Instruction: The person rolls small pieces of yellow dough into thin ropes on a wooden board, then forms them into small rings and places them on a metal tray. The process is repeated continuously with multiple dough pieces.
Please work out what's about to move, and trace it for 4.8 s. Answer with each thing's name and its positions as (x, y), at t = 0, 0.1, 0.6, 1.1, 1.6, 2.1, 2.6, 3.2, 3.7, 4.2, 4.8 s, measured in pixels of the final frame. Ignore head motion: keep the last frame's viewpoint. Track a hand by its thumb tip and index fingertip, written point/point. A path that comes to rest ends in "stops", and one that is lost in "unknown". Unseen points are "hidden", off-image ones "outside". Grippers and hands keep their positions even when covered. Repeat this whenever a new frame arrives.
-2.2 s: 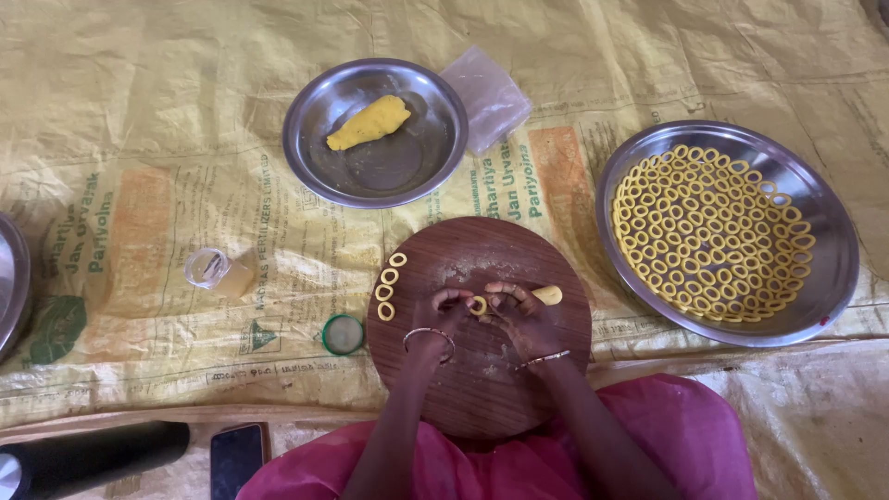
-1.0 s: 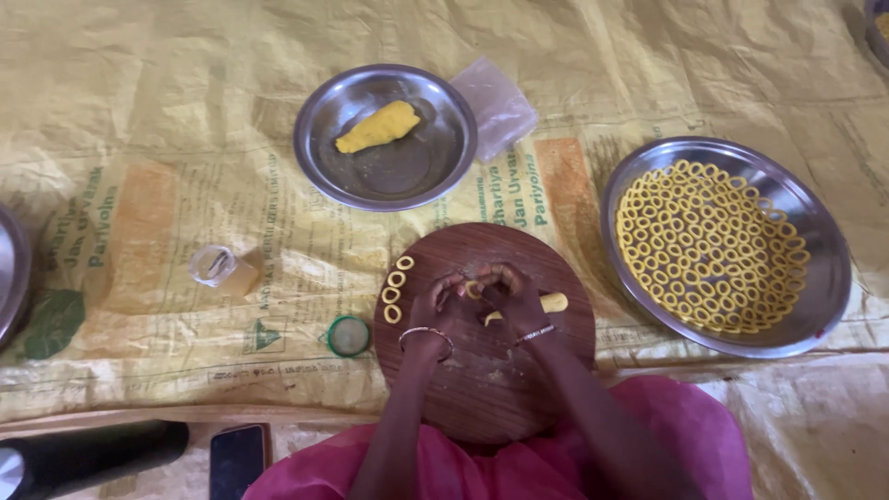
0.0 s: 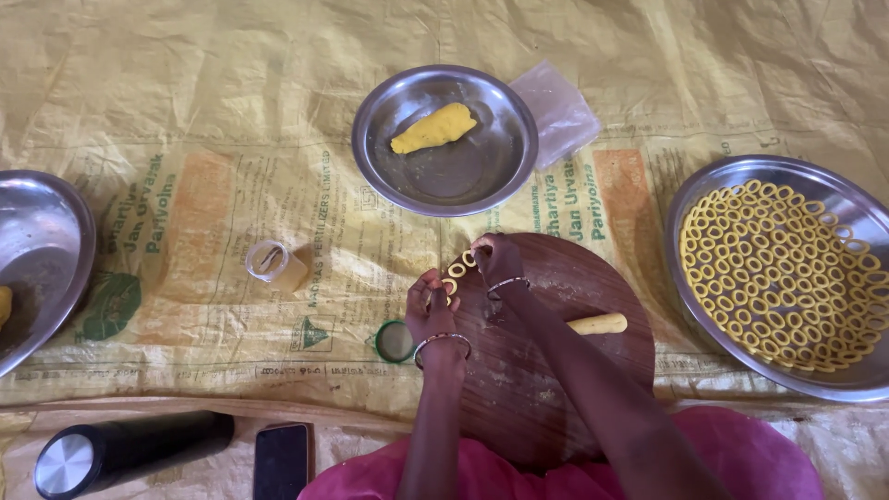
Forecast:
yellow dough roll: (594, 325) (594, 325) (594, 325) (584, 321) (580, 332) (577, 332) (549, 319) (575, 329) (569, 343) (572, 300) (569, 334)
left hand: (440, 283)/(437, 273) (440, 283)/(437, 273) (451, 289)/(450, 278) (472, 302)/(468, 292) (487, 300)/(484, 292) stops
right hand: (474, 250)/(474, 246) (475, 250)/(474, 246) (552, 298)/(549, 280) (593, 326)/(579, 307) (588, 337)/(578, 315) (570, 351)/(554, 325) (528, 314)/(556, 282) (520, 348)/(516, 306) (523, 381)/(535, 335) (507, 302)/(512, 264) (510, 369)/(517, 324)

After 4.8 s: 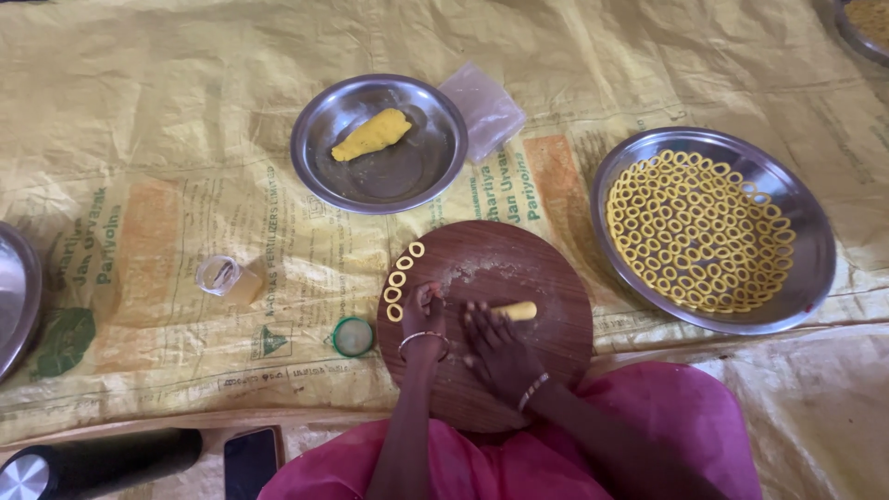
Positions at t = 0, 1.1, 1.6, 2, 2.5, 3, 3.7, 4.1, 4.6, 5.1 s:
yellow dough roll: (511, 312) (512, 293) (513, 300) (512, 314) (512, 305) (514, 292) (515, 306) (518, 310) (519, 293) (520, 291)
right hand: (466, 355)/(468, 312) (455, 325)/(459, 289) (458, 340)/(460, 299) (460, 369)/(462, 324) (460, 353)/(461, 313) (456, 324)/(460, 287) (462, 348)/(468, 307) (464, 362)/(472, 315) (460, 330)/(471, 286) (459, 323)/(472, 282)

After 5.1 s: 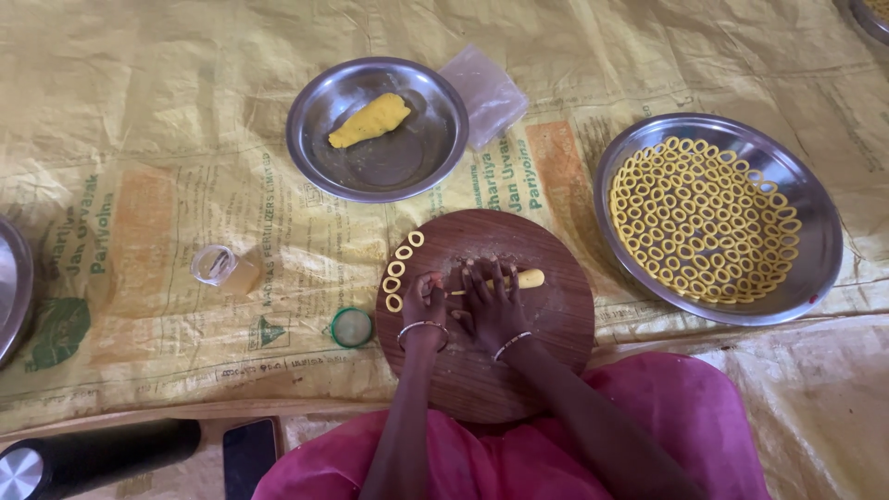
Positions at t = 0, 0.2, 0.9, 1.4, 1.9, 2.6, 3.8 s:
yellow dough roll: (515, 281) (516, 293) (517, 284) (520, 278) (520, 285) (521, 280) (527, 296)
right hand: (454, 313)/(467, 272) (459, 341)/(471, 294) (467, 325)/(468, 289) (465, 310)/(467, 271) (472, 321)/(475, 280) (471, 305)/(475, 268) (481, 344)/(488, 299)

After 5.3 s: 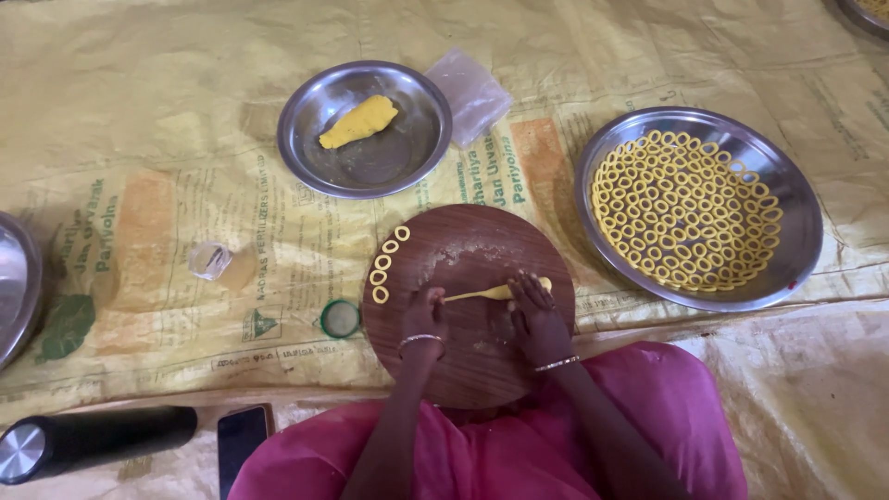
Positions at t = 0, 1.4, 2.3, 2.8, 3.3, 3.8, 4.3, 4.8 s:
yellow dough roll: (507, 292) (519, 290) stops
left hand: (439, 301)/(439, 292) (516, 326)/(484, 275) (521, 337)/(490, 286) (521, 324)/(497, 275) (521, 314)/(494, 270) (519, 317)/(502, 270) (529, 355)/(491, 298) (511, 339)/(492, 287)
right hand: (513, 309)/(510, 280) (525, 301)/(532, 265) (528, 298)/(540, 263) (531, 298)/(543, 264) (532, 298)/(545, 263) (534, 299)/(546, 263) (532, 298)/(543, 261) (525, 303)/(531, 264)

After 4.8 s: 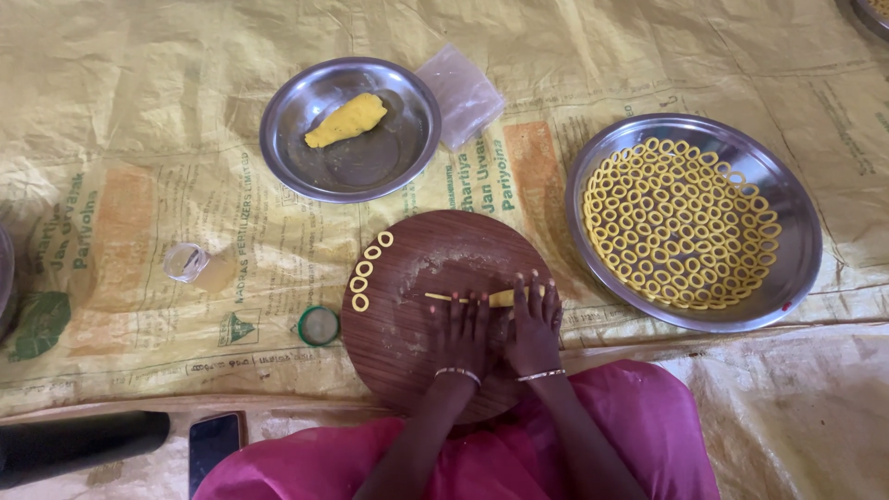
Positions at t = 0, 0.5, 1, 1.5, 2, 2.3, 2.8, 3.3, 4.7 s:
left hand: (499, 350)/(481, 295) (495, 340)/(479, 287) (490, 346)/(468, 289) (482, 352)/(458, 294) (469, 356)/(450, 295) (434, 320)/(419, 288) (438, 313)/(434, 306) (436, 308)/(452, 315) (471, 303)/(470, 299)
right hand: (513, 314)/(521, 274) (508, 317)/(516, 277) (508, 316)/(516, 276) (506, 314)/(519, 276) (504, 313)/(518, 275) (504, 314)/(507, 272) (459, 329)/(450, 304) (454, 325)/(447, 311) (477, 311)/(473, 296)

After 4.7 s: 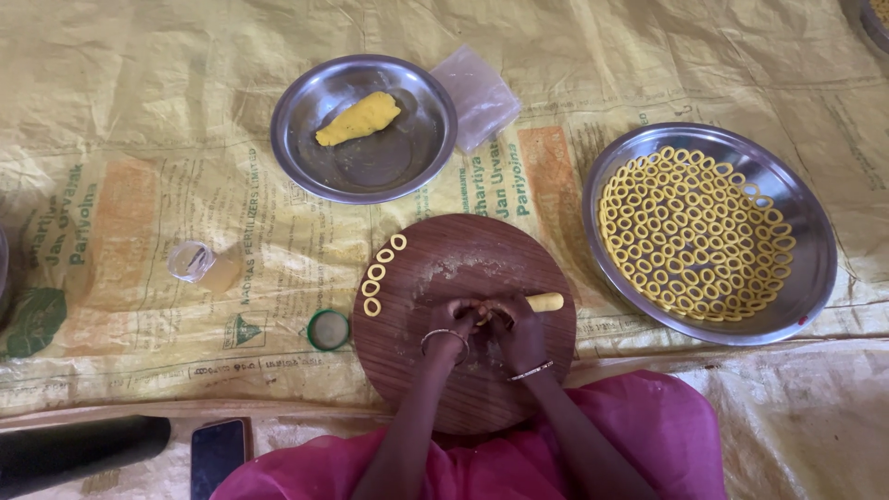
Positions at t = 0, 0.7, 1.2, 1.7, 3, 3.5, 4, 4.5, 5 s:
small yellow dough ring: hidden hidden (458, 301) (476, 308) (483, 312) (482, 310) stops
left hand: (483, 307)/(481, 304) (479, 316)/(474, 294) (459, 297)/(456, 291) (471, 303)/(470, 295) (470, 305)/(473, 296) (472, 306)/(473, 295) (472, 304)/(470, 293) (470, 303)/(468, 291) (476, 313)/(458, 288)
right hand: (492, 317)/(488, 302) (491, 319)/(485, 300) (490, 317)/(487, 300) (484, 313)/(484, 296) (498, 301)/(488, 299) (499, 302)/(489, 297) (500, 303)/(489, 297) (504, 302)/(492, 296) (487, 307)/(489, 292)

